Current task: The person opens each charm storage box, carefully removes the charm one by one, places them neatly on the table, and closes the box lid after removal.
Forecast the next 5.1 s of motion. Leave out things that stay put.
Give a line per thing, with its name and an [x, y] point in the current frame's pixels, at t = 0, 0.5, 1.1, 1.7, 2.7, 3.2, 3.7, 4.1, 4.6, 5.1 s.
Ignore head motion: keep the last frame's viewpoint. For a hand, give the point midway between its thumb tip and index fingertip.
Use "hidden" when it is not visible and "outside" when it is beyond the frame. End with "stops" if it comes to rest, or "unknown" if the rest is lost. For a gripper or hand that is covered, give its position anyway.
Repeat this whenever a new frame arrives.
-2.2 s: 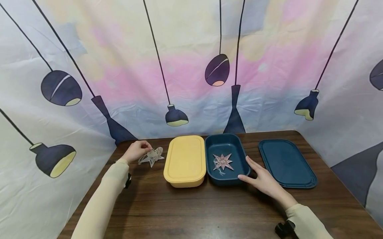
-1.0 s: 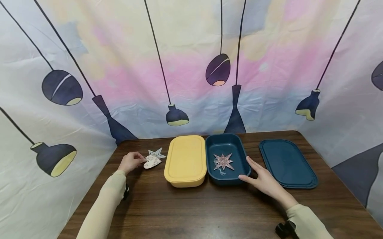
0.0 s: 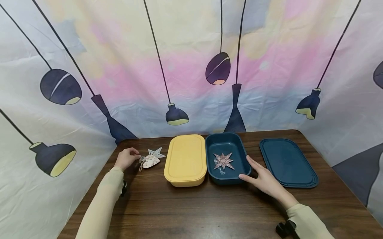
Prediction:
left hand: [134, 155] [142, 143] [166, 118] [195, 113] [217, 145] [215, 154] [213, 162] [212, 162] [214, 159] [212, 157]

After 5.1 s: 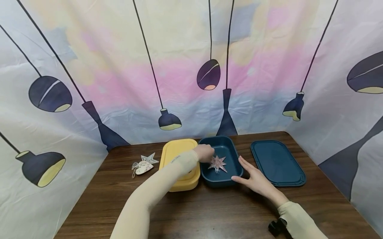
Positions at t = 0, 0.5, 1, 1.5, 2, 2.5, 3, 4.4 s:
pink glitter star charm: [217, 163] [219, 160] [206, 152] [192, 139] [180, 137] [153, 140] [135, 157] [139, 175]
left hand: [205, 160] [205, 148] [199, 138] [183, 123] [163, 120] [132, 126] [112, 150] [119, 173]

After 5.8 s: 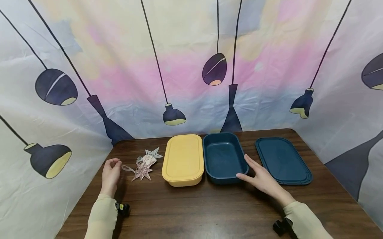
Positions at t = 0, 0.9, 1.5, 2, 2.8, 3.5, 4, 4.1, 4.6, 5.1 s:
left hand: [113, 161] [131, 154] [143, 151] [151, 151] [161, 154] stops

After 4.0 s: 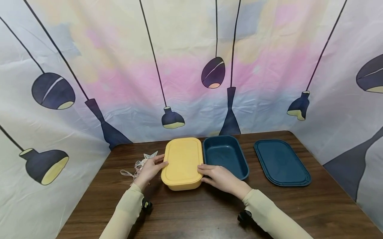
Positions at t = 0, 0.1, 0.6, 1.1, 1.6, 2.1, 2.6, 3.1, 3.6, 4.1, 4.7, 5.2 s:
yellow box lid: [183, 161] [183, 161] [182, 161] [181, 161] [181, 159] [181, 154] [184, 144] [194, 135] [216, 128] [241, 125] [264, 122] [274, 130]
left hand: [161, 158] [161, 158] [161, 159] [160, 158] [160, 156] [158, 151] [159, 140] [168, 134] [190, 130] [210, 132] [229, 144] [244, 157]
right hand: [194, 176] [194, 176] [194, 176] [193, 175] [194, 175] [195, 170] [200, 160] [212, 146] [237, 126] [265, 112] [293, 99] [297, 98]

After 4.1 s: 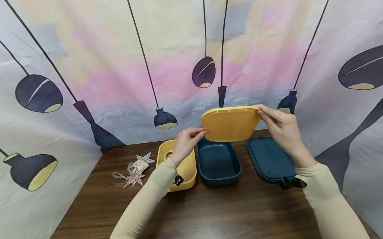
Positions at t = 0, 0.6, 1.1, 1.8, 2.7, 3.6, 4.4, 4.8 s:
yellow box lid: [231, 123] [253, 121] [263, 128] [272, 139] [269, 150] [264, 155] stops
left hand: [202, 131] [220, 142] [236, 155] [249, 166] [252, 175] stops
right hand: [254, 111] [279, 98] [284, 96] [284, 105] [273, 120] [268, 132] [268, 141] [272, 146]

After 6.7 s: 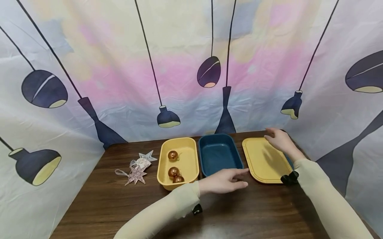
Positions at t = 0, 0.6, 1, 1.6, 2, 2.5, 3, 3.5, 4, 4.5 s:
yellow storage box: [178, 163] [178, 163] [178, 163] [178, 163] [179, 163] [187, 163] stops
dark teal storage box: [221, 158] [221, 158] [221, 158] [221, 158] [221, 158] [227, 157] stops
left hand: [244, 177] [191, 157] [163, 154] [153, 159] [156, 162] [165, 161] [167, 160] [172, 139] [183, 131] [184, 140]
right hand: [260, 132] [237, 136] [222, 149] [204, 165] [200, 168] [201, 169] stops

